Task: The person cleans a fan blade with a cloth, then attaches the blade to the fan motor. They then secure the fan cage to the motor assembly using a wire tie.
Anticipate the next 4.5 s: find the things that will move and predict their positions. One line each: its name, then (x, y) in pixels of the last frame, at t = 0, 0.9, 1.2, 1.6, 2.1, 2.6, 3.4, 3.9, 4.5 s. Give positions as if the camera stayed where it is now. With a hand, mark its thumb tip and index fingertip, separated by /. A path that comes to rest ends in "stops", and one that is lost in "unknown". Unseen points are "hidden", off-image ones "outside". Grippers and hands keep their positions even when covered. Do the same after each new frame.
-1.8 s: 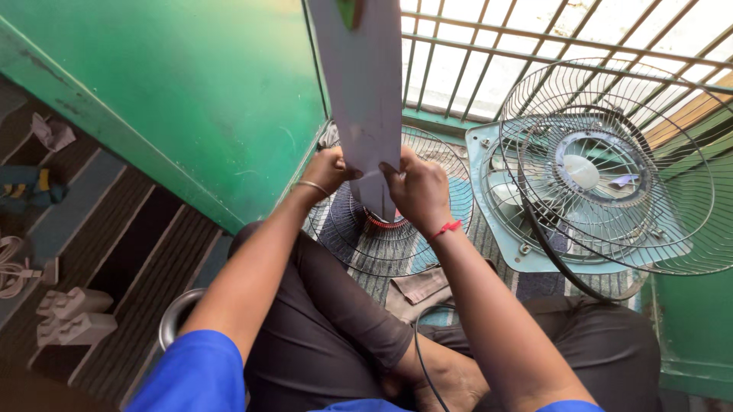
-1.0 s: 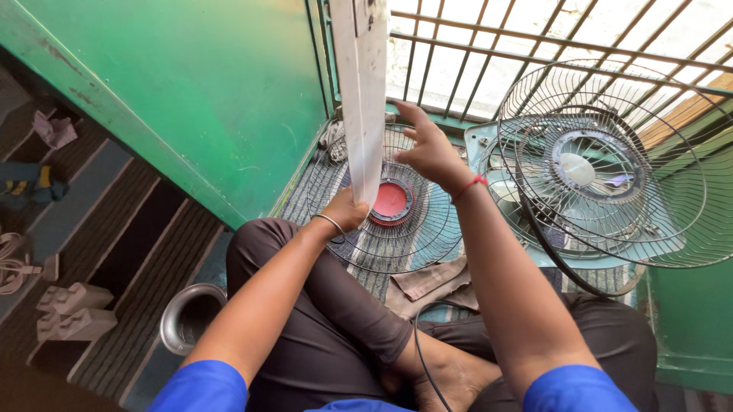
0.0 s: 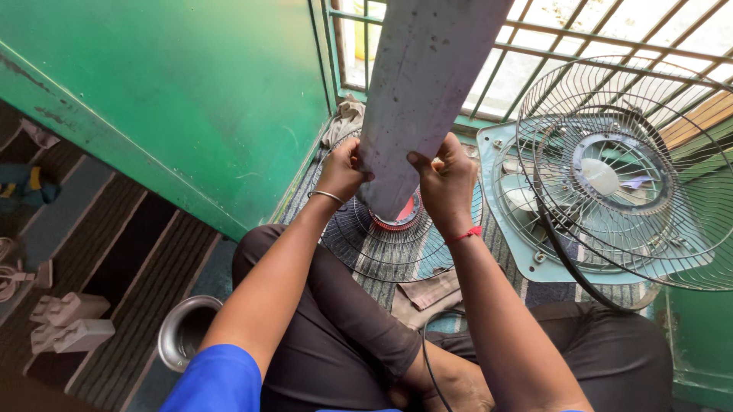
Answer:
long white ceiling fan blade: (426, 80) (434, 76) (435, 77) (435, 78) (433, 80) (412, 72) (423, 74) (407, 76) (418, 41)
left hand: (372, 177)/(369, 152) (373, 174)/(371, 149) (373, 176)/(371, 152) (372, 176)/(370, 151) (375, 176)/(370, 145) (414, 185)/(382, 141) (385, 196)/(384, 145) (381, 194)/(377, 149) (415, 163)/(417, 148)
right hand: (411, 152)/(420, 137) (410, 161)/(418, 145) (408, 161)/(417, 146) (408, 160)/(418, 142) (404, 163)/(415, 144) (387, 171)/(399, 157) (397, 152)/(417, 72) (388, 166)/(421, 87) (456, 129)/(494, 89)

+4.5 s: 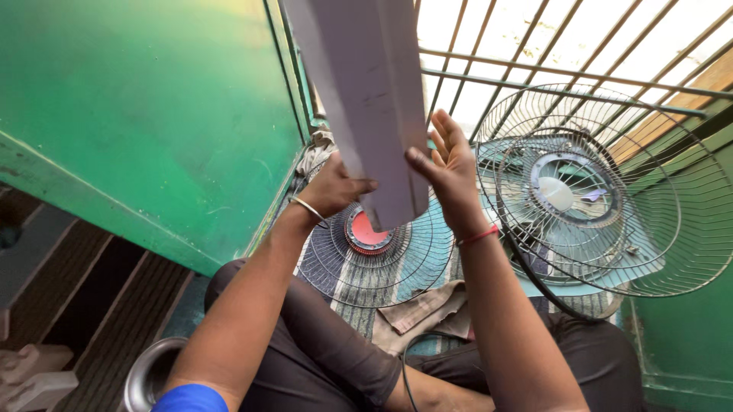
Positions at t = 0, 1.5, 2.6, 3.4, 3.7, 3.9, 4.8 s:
long white ceiling fan blade: (364, 74) outside outside stops
wire fan grille with red hub: (370, 229) (370, 229) (369, 221) (360, 216) (361, 212) (362, 215) (375, 230)
left hand: (376, 184)/(377, 170) (551, 212)/(545, 177) (322, 207)/(315, 197) (299, 177)/(295, 187) (297, 175)/(295, 184) (296, 178)/(294, 184) (383, 210)/(386, 197)
right hand: (407, 152)/(440, 112) (670, 183)/(649, 200) (342, 270)/(359, 224) (339, 254)/(357, 222) (333, 257)/(356, 220) (341, 266)/(358, 223) (481, 250)/(473, 250)

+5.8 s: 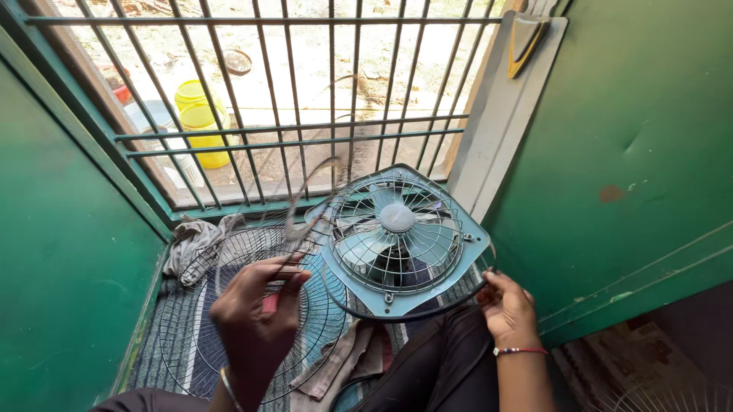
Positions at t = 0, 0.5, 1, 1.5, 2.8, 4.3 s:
wire fan grille with open centre: (315, 212) (278, 201) (228, 273) (231, 276) (240, 272) (240, 272)
black fan cage rim ring: (407, 252) (369, 232) (362, 213) (403, 209) (305, 337) (313, 340)
left hand: (304, 270)/(296, 268) (276, 285)/(267, 282) (250, 298)/(240, 304) (289, 304)/(281, 281) (230, 262)/(220, 244) (287, 282)/(283, 273)
right hand: (491, 273)/(491, 269) (433, 221)/(425, 197) (500, 227)/(480, 250) (539, 254)/(522, 288) (297, 252)/(300, 242) (295, 287)/(299, 275)

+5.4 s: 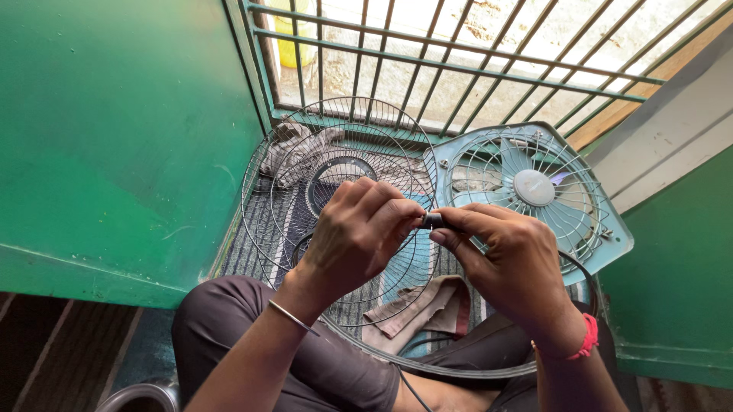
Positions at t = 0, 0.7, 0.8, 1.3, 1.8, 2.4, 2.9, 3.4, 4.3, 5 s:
black fan cage rim ring: (444, 295) (462, 292) (467, 291) (475, 288) (472, 284) (480, 286) (486, 287) (486, 286) (481, 293) (495, 292)
left hand: (421, 225)/(413, 211) (441, 210)/(432, 198) (442, 207)/(434, 195) (443, 196)/(437, 189) (451, 166)/(430, 179) (460, 175)/(439, 178) (474, 181)/(461, 177) (481, 180)/(463, 180) (474, 207)/(464, 193) (497, 190)/(481, 181)
right hand: (435, 235)/(438, 215) (451, 224)/(454, 209) (452, 223)/(455, 209) (460, 208)/(463, 194) (462, 202)/(466, 191) (468, 201)/(472, 189) (485, 200)/(489, 183) (488, 198)/(490, 184) (489, 210)/(487, 193) (503, 206)/(505, 185)

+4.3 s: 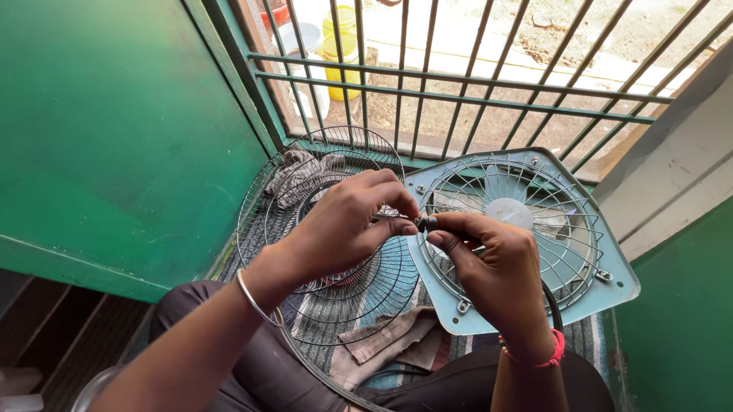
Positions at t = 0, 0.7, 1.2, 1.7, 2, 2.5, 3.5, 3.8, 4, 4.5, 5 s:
black fan cage rim ring: (417, 320) (422, 321) (415, 317) (415, 319) (417, 320) (420, 321) (418, 322) (416, 320) (415, 320) (420, 312) (359, 174)
left hand: (414, 231)/(408, 216) (426, 215)/(416, 205) (423, 213)/(418, 202) (417, 211)/(416, 202) (424, 201)/(413, 197) (421, 195)/(413, 191) (395, 208)/(407, 204) (391, 207)/(403, 201) (377, 211)/(399, 208) (380, 203)/(388, 179) (427, 294)/(427, 244)
right hand: (433, 234)/(432, 216) (441, 231)/(444, 209) (441, 228)/(446, 208) (440, 229)/(444, 209) (440, 229)/(445, 208) (438, 228)/(441, 209) (432, 229)/(433, 211) (430, 229)/(431, 210) (426, 230)/(428, 211) (448, 217)/(451, 201) (434, 258)/(438, 248)

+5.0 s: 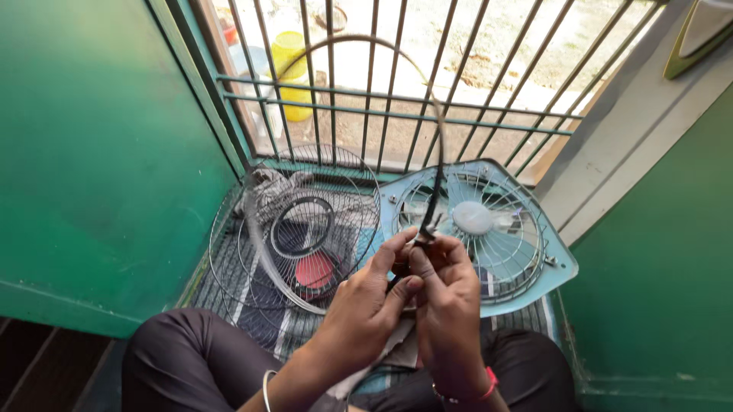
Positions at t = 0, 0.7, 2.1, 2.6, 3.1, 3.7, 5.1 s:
black fan cage rim ring: (346, 177) (353, 223) (312, 182) (317, 187) (320, 196) (325, 211) (318, 231)
left hand: (414, 282)/(410, 238) (397, 296)/(405, 270) (390, 298)/(401, 267) (392, 298)/(401, 268) (394, 299)/(400, 270) (390, 294)/(393, 266) (388, 294)/(386, 270)
right hand: (419, 249)/(421, 240) (421, 279)/(416, 282) (416, 285)/(414, 283) (415, 283)/(415, 285) (418, 289)/(416, 287) (412, 291)/(411, 286) (407, 279)/(405, 281)

